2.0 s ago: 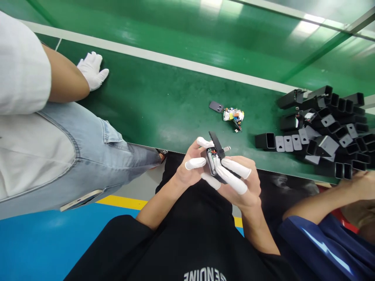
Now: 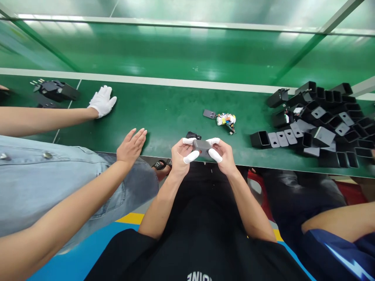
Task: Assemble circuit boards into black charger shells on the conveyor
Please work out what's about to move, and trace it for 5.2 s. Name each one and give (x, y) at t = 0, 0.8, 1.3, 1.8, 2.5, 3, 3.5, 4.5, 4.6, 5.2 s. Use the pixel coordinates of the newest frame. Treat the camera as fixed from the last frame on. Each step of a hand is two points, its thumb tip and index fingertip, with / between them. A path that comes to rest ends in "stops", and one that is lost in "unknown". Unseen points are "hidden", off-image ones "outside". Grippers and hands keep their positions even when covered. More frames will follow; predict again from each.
assembled black charger with loose plug cap: (202, 146) (201, 145) (204, 145) (202, 137) (191, 131) hidden hidden (189, 136) (189, 137) (183, 133)
left hand: (201, 152)/(192, 142) (199, 147)/(194, 138) (199, 143)/(196, 137) (192, 143)/(187, 136) (193, 139)/(191, 135) unknown
right hand: (207, 150)/(206, 145) (203, 154)/(206, 144) (209, 143)/(209, 143) (200, 147)/(208, 134) (205, 150)/(203, 147) (207, 149)/(206, 148) (207, 148)/(206, 148) stops

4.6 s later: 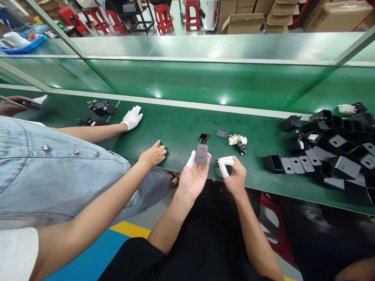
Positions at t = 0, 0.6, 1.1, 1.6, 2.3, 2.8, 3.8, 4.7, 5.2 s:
assembled black charger with loose plug cap: (202, 153) (196, 150) (196, 152) (194, 144) (198, 145) (197, 144) (194, 144) (195, 89) (187, 89)
left hand: (193, 154)/(200, 148) (192, 154)/(195, 147) (190, 150)/(196, 150) (197, 146)/(194, 146) (201, 149)/(200, 149) (200, 147)/(198, 149) (187, 140)/(190, 137) (204, 102)/(197, 93) (222, 137)/(219, 136)
right hand: (221, 164)/(218, 163) (219, 163)/(217, 164) (219, 164)/(217, 164) (222, 162)/(220, 164) (223, 162)/(220, 164) (223, 162)/(220, 163) (222, 162)/(220, 163) (224, 158)/(221, 160) (238, 132)/(240, 121)

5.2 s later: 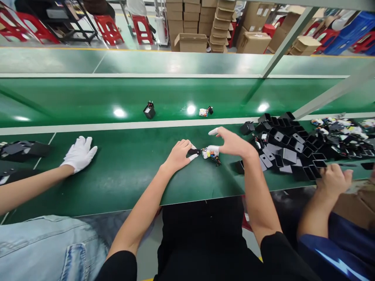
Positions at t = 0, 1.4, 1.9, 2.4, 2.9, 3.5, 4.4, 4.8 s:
black rectangular charger shell: (240, 166) (240, 166) (240, 166) (240, 166) (240, 166) (249, 167) (186, 191) (178, 195)
green and white circuit board with plug cap: (208, 153) (221, 177) (209, 186) (208, 184) (235, 186) (250, 200) (209, 185) (214, 181)
white and yellow circuit board with black plug: (203, 112) (196, 150) (192, 150) stops
left hand: (197, 153)/(194, 152) (196, 151)/(197, 144) (191, 143)/(190, 142) (191, 139)/(188, 142) (237, 145)/(236, 132) (241, 165)/(246, 156) (188, 203)/(189, 175) (173, 197)/(189, 177)
right hand: (210, 146)/(209, 135) (219, 183)/(223, 172) (208, 188)/(209, 179) (210, 185)/(213, 181) (223, 186)/(239, 178) (236, 199)/(250, 190) (216, 195)/(209, 172) (226, 177)/(213, 173)

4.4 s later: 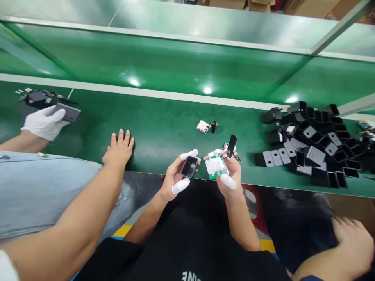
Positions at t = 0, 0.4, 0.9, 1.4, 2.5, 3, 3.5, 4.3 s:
black rectangular charger shell: (190, 166) (180, 169) (190, 182) (198, 173) (200, 177) (203, 179) (201, 183) (200, 186)
green and white circuit board with plug cap: (216, 166) (221, 163) (226, 190) (234, 168) (243, 172) (230, 183) (214, 191) (208, 188)
left hand: (190, 178)/(195, 152) (176, 169)/(194, 155) (192, 194)/(196, 162) (205, 185)/(201, 162) (202, 191)/(199, 165) (205, 195)/(203, 166) (205, 198)/(204, 166) (206, 199)/(207, 169)
right hand: (222, 177)/(218, 153) (236, 162)/(221, 156) (232, 208)/(231, 171) (250, 166)/(232, 161) (264, 175)/(241, 159) (232, 199)/(233, 171) (222, 208)/(230, 189) (204, 208)/(213, 180)

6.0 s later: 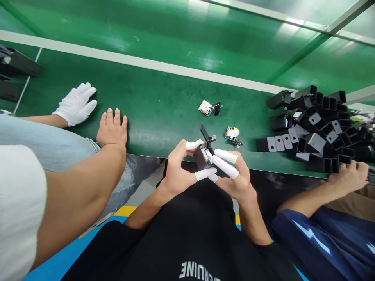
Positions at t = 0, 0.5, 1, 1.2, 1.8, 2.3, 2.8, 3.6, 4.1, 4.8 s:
black rectangular charger shell: (203, 157) (211, 150) (211, 147) (212, 147) (212, 147) (213, 150) (213, 151) (202, 154) (207, 167) (206, 171)
green and white circuit board with plug cap: (207, 155) hidden hidden hidden hidden hidden hidden (212, 150) (213, 167) (214, 173)
left hand: (215, 173)/(203, 145) (206, 166)/(199, 138) (205, 155)/(200, 139) (206, 153)/(200, 138) (209, 149)/(204, 136) (212, 145)/(211, 137) (213, 145)/(211, 136) (212, 172)/(206, 145) (211, 183)/(213, 160) (170, 144)/(165, 138)
right hand: (210, 170)/(216, 159) (212, 167)/(219, 141) (214, 156)/(216, 141) (216, 153)/(216, 140) (213, 157)/(216, 146) (211, 158)/(213, 153) (210, 158)/(212, 153) (206, 163)/(213, 153) (211, 173)/(215, 156) (215, 178)/(218, 167)

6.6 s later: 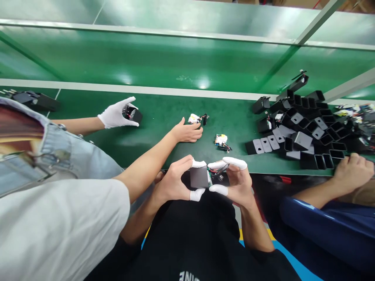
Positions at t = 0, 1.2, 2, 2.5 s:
black rectangular charger shell: (199, 177) (206, 181) (201, 159) (203, 158)
green and white circuit board with plug cap: (209, 178) (220, 181) (215, 159) (218, 160)
left hand: (182, 124)/(187, 121) (188, 112)/(200, 119) (188, 118)/(199, 105) (193, 133)/(201, 133)
right hand: (211, 191)/(224, 161) (219, 198)/(228, 156) (213, 166)/(221, 150) (215, 169)/(222, 152)

